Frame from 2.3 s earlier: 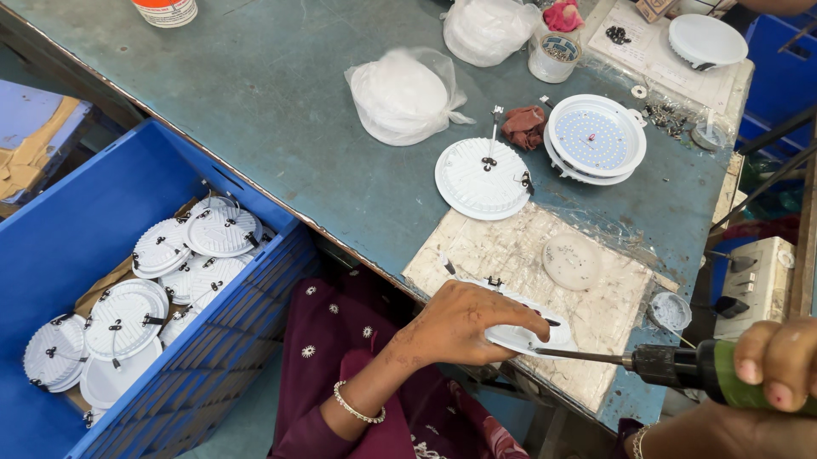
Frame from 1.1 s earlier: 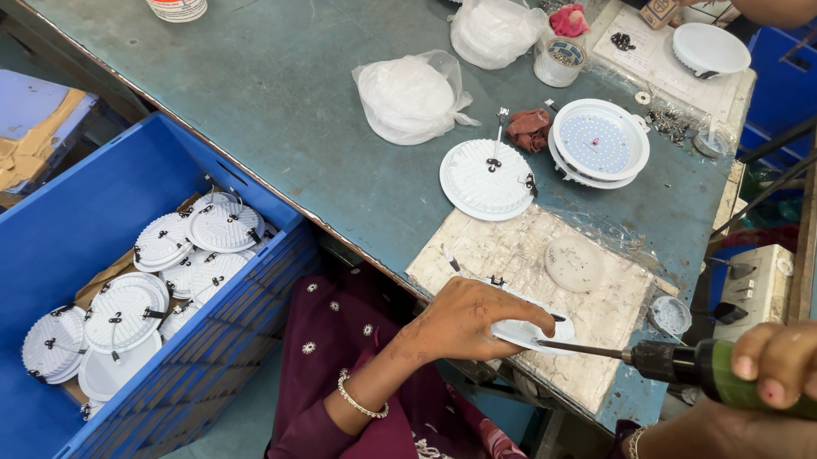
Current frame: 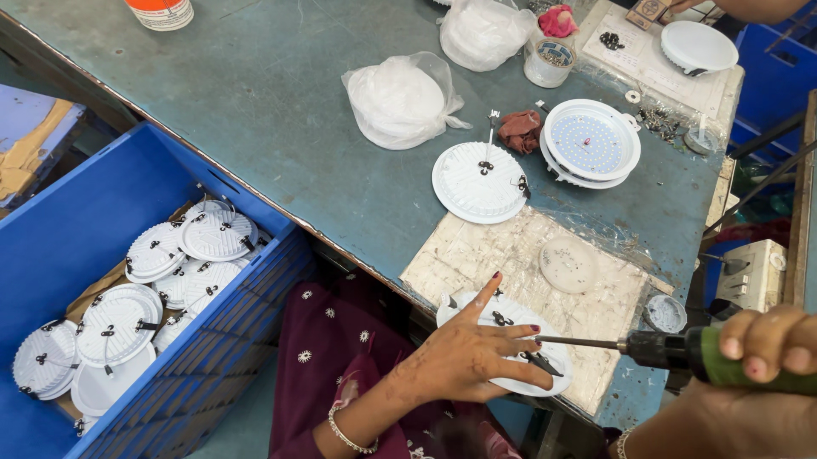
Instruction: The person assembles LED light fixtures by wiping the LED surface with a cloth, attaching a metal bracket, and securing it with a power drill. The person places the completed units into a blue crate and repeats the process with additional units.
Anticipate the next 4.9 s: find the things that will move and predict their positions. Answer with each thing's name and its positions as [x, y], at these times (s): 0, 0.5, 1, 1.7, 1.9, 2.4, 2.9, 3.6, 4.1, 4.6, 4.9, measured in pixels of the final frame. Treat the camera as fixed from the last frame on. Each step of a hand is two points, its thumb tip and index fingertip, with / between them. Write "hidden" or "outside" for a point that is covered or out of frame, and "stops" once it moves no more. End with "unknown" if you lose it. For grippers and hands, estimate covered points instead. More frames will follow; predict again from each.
green and black electric screwdriver: [696, 353] [671, 348] [669, 350] [674, 349] [674, 349] [675, 354] [680, 348] [664, 342] [716, 341] [734, 404] [702, 386]
round white LED light fixture: [506, 342] [505, 338] [505, 338] [508, 340] [508, 341] [510, 343] [508, 342] [506, 340] [505, 339] [515, 324] [515, 323]
left hand: [513, 383]/[546, 386] [515, 379]/[548, 383] [515, 377]/[551, 382] [514, 382]/[551, 385] [512, 378]/[553, 388] [517, 381]/[555, 388] [514, 385]/[554, 391] [516, 377]/[552, 391] [512, 377]/[545, 377] [521, 354]/[541, 338] [525, 354]/[542, 334]
right hand: [796, 354]/[771, 377] [780, 344]/[750, 369] [784, 345]/[751, 370] [797, 348]/[757, 374] [799, 349]/[757, 376] [802, 351]/[755, 380] [811, 348]/[760, 378] [806, 324]/[754, 363] outside/[797, 376] outside outside/[803, 434]

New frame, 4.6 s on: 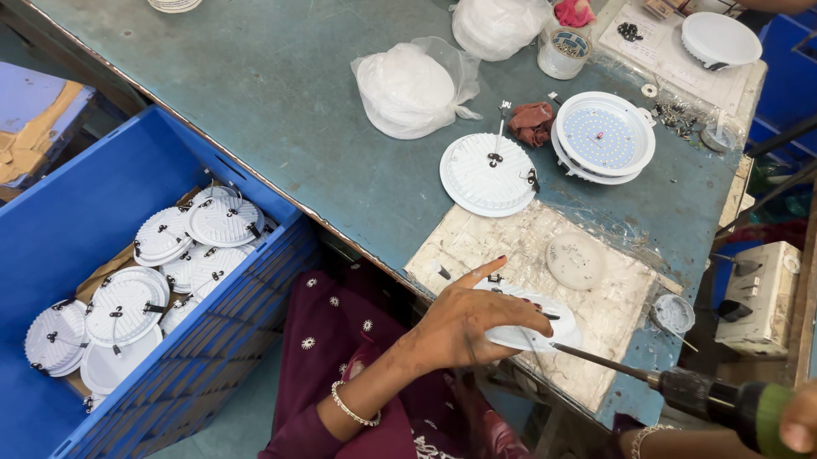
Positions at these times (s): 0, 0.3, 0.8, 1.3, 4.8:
green and black electric screwdriver: [740, 407] [707, 387] [695, 378] [696, 376] hidden
round white LED light fixture: [520, 319] [519, 316] [518, 316] [521, 312] [28, 280]
left hand: [525, 349]/[545, 334] [528, 349]/[546, 330] [529, 346]/[546, 327] [528, 343]/[548, 323] outside
right hand: outside outside/[811, 440] [816, 421]/[806, 425] [809, 423]/[802, 424] [462, 253]/[472, 242]

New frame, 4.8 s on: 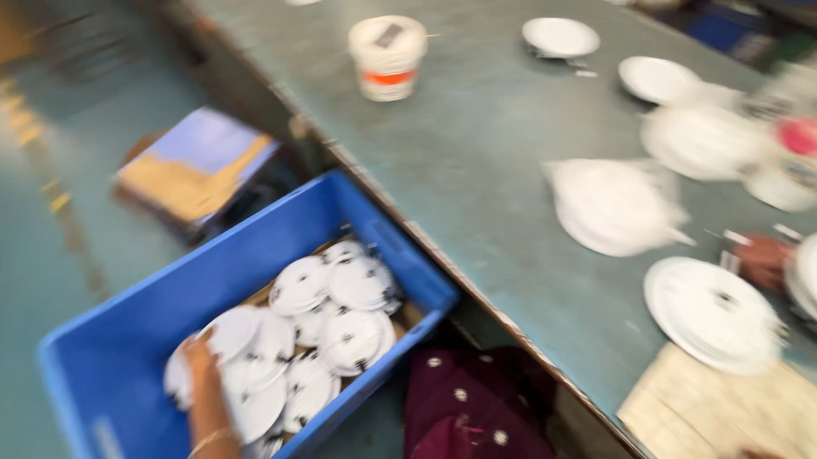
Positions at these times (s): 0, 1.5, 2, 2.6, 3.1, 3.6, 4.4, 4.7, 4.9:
reddish-brown cloth: [761, 259] [761, 259] [761, 259] [761, 259] [759, 249] outside [722, 394] [718, 390] [732, 411]
left hand: [211, 315]/[185, 320] outside outside [780, 421]/[756, 403] [758, 413]/[726, 402] [772, 408]/[734, 408] [748, 404]/[723, 397] [745, 405]/[722, 398] [752, 410]/[724, 402]
right hand: [728, 432]/[744, 421] outside outside outside outside outside [809, 439]/[802, 421] [786, 426]/[798, 422] [808, 440]/[797, 428]

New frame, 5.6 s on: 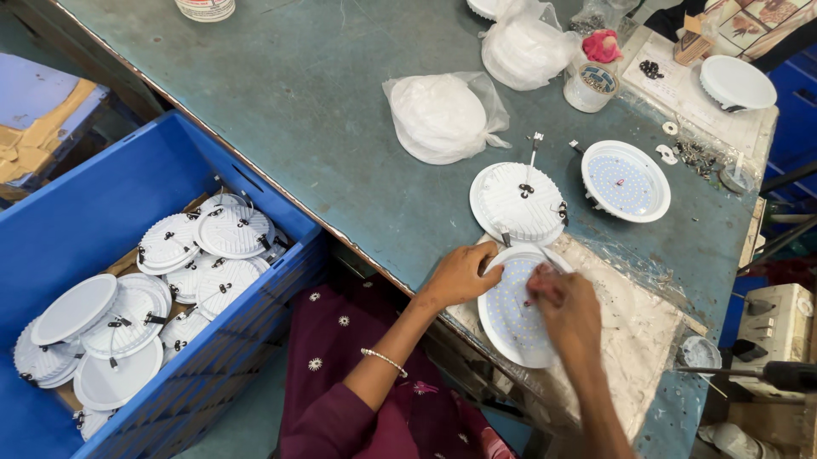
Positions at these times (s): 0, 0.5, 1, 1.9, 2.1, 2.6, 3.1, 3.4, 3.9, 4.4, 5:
round white LED light fixture: [530, 305] [531, 300] [529, 298] [530, 296] [528, 297] [530, 297] [528, 294] [533, 290] stops
reddish-brown cloth: [543, 284] [546, 269] [518, 276] [509, 304] [579, 311] [606, 310] [548, 275] [541, 259] [617, 338] [559, 329] [568, 354]
left hand: [500, 269]/[491, 263] [495, 273]/[487, 266] [494, 272]/[485, 264] [494, 273]/[486, 264] [494, 272]/[482, 267] [497, 270]/[481, 270] [493, 269]/[481, 268] [500, 265]/[484, 266] [433, 215]/[473, 206] [520, 290]/[543, 258] [571, 363]/[571, 338]
right hand: [535, 287]/[538, 280] [536, 271]/[539, 265] [520, 266]/[531, 276] [507, 296]/[517, 299] [578, 301]/[571, 294] [606, 310]/[603, 293] [543, 289]/[532, 271] [544, 277]/[530, 261] [631, 335]/[638, 318] [598, 333]/[593, 308] [616, 343]/[598, 337]

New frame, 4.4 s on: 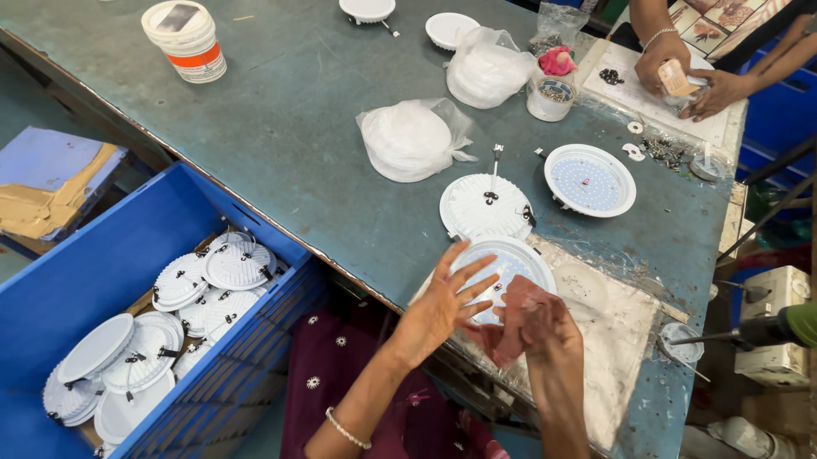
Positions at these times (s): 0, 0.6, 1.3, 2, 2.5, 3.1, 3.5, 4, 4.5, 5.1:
reddish-brown cloth: [520, 320] [524, 341] [541, 353] [500, 333] [503, 326] [513, 351] [537, 348] [553, 349] [500, 366] [544, 356]
left hand: [443, 273]/[471, 246] [504, 339]/[509, 319] [475, 294]/[486, 297] [438, 273]/[484, 263] [489, 309]/[506, 272] [472, 322]/[502, 269] [427, 286]/[468, 249] [407, 286]/[453, 244] [431, 324]/[445, 251] [432, 328]/[443, 248]
right hand: [543, 316]/[540, 294] [556, 322]/[543, 319] [558, 348]/[559, 318] [493, 356]/[490, 329] [495, 317]/[496, 310] [531, 288]/[515, 297] [555, 322]/[529, 302] [580, 314]/[547, 302] [512, 331]/[498, 336] [561, 309]/[540, 322]

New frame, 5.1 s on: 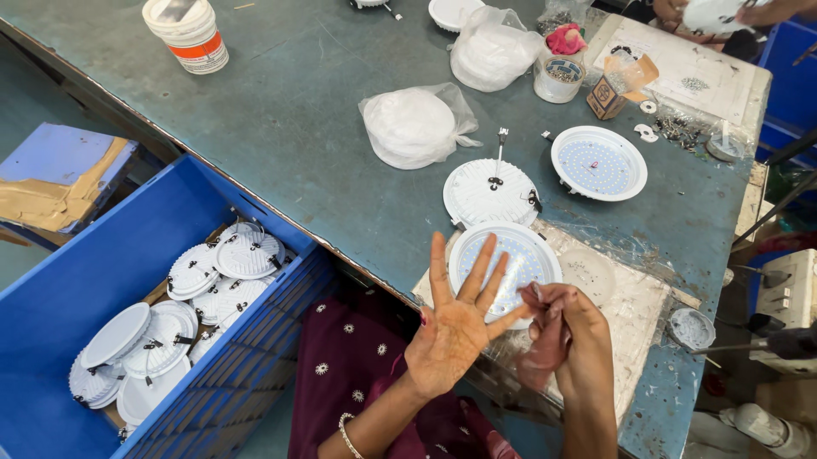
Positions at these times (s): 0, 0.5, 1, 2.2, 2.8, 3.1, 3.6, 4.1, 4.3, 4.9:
reddish-brown cloth: [545, 342] [501, 325] [546, 341] [527, 345] [516, 336] [503, 345] [522, 373] [547, 365] [531, 336] [540, 345]
left hand: [423, 313]/[438, 233] [539, 445]/[569, 365] outside/[541, 433] [514, 439]/[479, 415] [528, 427]/[495, 406] [526, 424]/[496, 409] outside/[495, 441] [517, 448]/[487, 417] [516, 432]/[497, 403] [512, 421]/[535, 380]
right hand: [562, 294]/[541, 307] [497, 311]/[495, 306] [562, 303]/[550, 303] [540, 302]/[533, 302] [517, 326]/[508, 320] [496, 318]/[488, 344] [490, 344]/[496, 361] [561, 301]/[552, 295] [560, 309]/[553, 294] [578, 331]/[572, 318]

